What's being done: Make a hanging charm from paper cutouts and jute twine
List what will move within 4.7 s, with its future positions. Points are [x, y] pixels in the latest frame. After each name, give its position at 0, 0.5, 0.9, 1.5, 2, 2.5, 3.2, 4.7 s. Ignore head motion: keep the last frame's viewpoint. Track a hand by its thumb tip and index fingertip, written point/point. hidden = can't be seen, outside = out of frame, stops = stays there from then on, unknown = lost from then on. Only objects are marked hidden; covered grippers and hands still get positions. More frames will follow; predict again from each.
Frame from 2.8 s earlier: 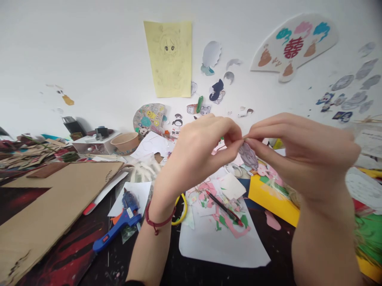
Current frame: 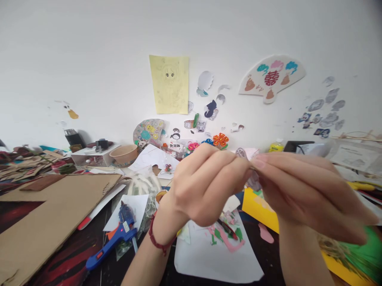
pink cartoon paper cutout: hidden [259, 185] [250, 180] [246, 175] [250, 189] [244, 178] [247, 168] [245, 158]
jute twine loop: [250, 165] [227, 191] [228, 189] [232, 187] [245, 168] [233, 191] [237, 155] [247, 188]
left hand: [247, 169]/[249, 169] [256, 170]/[241, 171] [246, 162]/[240, 167] [241, 157]/[239, 162] [244, 168]/[239, 173] [239, 166]/[238, 173] [225, 149]/[229, 142] [223, 153]/[234, 158]

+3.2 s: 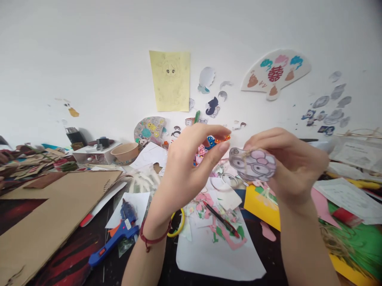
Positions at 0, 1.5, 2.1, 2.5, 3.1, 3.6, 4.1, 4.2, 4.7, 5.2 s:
pink cartoon paper cutout: [252, 165] [249, 155] [251, 159] [241, 165] [250, 170] [253, 170] [250, 173] [251, 174] [257, 170] [253, 172]
jute twine loop: [242, 153] [253, 186] [244, 167] [255, 172] [248, 201] [260, 204] [246, 203] [250, 203] [242, 200] [242, 204]
left hand: [229, 146]/[233, 138] [227, 150]/[239, 156] [232, 152]/[234, 164] [229, 151]/[235, 161] [229, 151]/[236, 160] [227, 149]/[238, 161] [234, 149]/[240, 155] [236, 151]/[242, 155] [235, 153]/[240, 157] [232, 159]/[241, 161]
right hand: [252, 153]/[252, 152] [244, 154]/[241, 151] [240, 162]/[239, 161] [242, 161]/[239, 162] [242, 160]/[238, 159] [248, 159]/[247, 160] [246, 160]/[246, 155] [247, 160]/[246, 156] [247, 156]/[248, 153] [246, 158]/[245, 156]

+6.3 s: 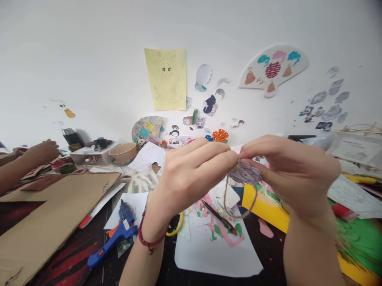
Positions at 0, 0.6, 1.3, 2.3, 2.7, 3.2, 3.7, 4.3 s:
pink cartoon paper cutout: [246, 172] [248, 171] [252, 168] [246, 159] [244, 156] [249, 160] [275, 154] [251, 144]
jute twine loop: [240, 203] [253, 206] [259, 191] [255, 198] [245, 186] [304, 129] [300, 131] [326, 123]
left hand: [229, 161]/[236, 163] [219, 154]/[229, 160] [239, 163]/[238, 165] [245, 165]/[242, 169] [226, 152]/[233, 154] [230, 146]/[239, 140] [263, 168]/[264, 166] [240, 151]/[248, 146]
right hand: [242, 161]/[240, 158] [255, 156]/[242, 159] [243, 156]/[236, 153] [241, 158]/[241, 158] [239, 161]/[236, 144] [248, 145]/[248, 142] [260, 139]/[234, 137] [265, 138]/[262, 142]

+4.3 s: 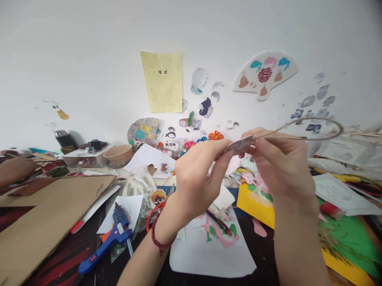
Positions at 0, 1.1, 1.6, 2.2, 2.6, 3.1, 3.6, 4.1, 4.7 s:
pink cartoon paper cutout: [240, 146] [229, 155] [228, 156] [222, 155] [217, 159] [223, 156] [218, 155] [214, 156] [213, 160]
jute twine loop: [304, 127] [236, 113] [227, 116] [245, 107] [211, 121] [232, 114] [240, 112] [241, 119] [242, 125]
left hand: [230, 153]/[237, 148] [231, 150]/[226, 160] [231, 154]/[226, 164] [228, 155]/[226, 161] [225, 150]/[222, 162] [220, 148]/[228, 150] [216, 143]/[221, 145] [213, 144]/[216, 150] [204, 146]/[215, 152]
right hand: [253, 140]/[251, 145] [242, 145]/[251, 129] [239, 150]/[241, 143] [236, 146]/[237, 143] [225, 149]/[224, 146] [232, 145]/[229, 142] [230, 145]/[227, 144] [226, 148]/[223, 148] [224, 150]/[221, 153]

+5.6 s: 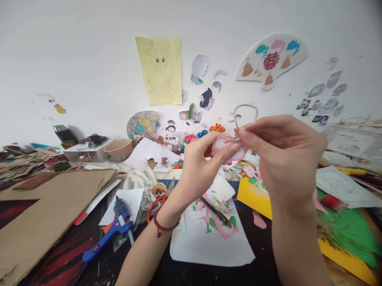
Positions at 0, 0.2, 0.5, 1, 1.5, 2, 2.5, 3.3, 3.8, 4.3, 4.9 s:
pink cartoon paper cutout: [229, 150] [231, 154] [231, 151] [220, 143] [217, 141] [218, 143] [226, 149] [229, 153] [227, 152] [230, 146] [225, 141]
jute twine loop: [245, 118] [243, 124] [246, 119] [235, 112] [235, 112] [239, 108] [263, 120] [256, 125] [254, 128] [272, 123] [267, 126]
left hand: [242, 145]/[233, 149] [245, 153]/[236, 158] [243, 149]/[232, 154] [231, 143]/[227, 133] [222, 137]/[224, 130] [218, 135]/[222, 129] [227, 143]/[234, 139] [232, 145]/[238, 141] [231, 147]/[235, 142] [230, 142]/[232, 131] [231, 141]/[226, 133]
right hand: [237, 133]/[251, 124] [242, 137]/[252, 128] [255, 128]/[262, 109] [233, 139]/[235, 134] [234, 139]/[229, 132] [236, 134]/[237, 132] [236, 141]/[237, 136] [239, 143]/[239, 142] [233, 150]/[237, 144] [236, 141]/[240, 138] [228, 141]/[231, 132]

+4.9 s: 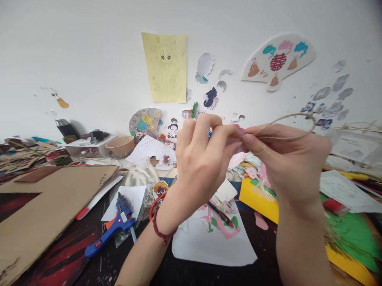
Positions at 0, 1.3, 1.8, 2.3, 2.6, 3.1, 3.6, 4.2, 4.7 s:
pink cartoon paper cutout: [236, 140] [237, 149] [237, 138] [241, 118] [249, 112] [257, 113] [239, 122] [230, 126] [219, 129]
jute twine loop: [284, 126] [243, 147] [243, 141] [252, 154] [253, 148] [259, 152] [246, 152] [244, 148] [234, 151]
left hand: [243, 140]/[238, 132] [234, 142]/[236, 140] [236, 140]/[235, 139] [240, 139]/[249, 134] [243, 150]/[258, 132] [242, 149]/[265, 138] [236, 133]/[231, 136] [192, 120]/[185, 143] [233, 143]/[217, 128]
right hand: [240, 140]/[243, 131] [244, 150]/[243, 151] [244, 144]/[242, 142] [252, 131]/[250, 136] [261, 127]/[252, 136] [260, 128]/[262, 130] [243, 135]/[245, 140] [241, 133]/[241, 132] [230, 135]/[228, 136]

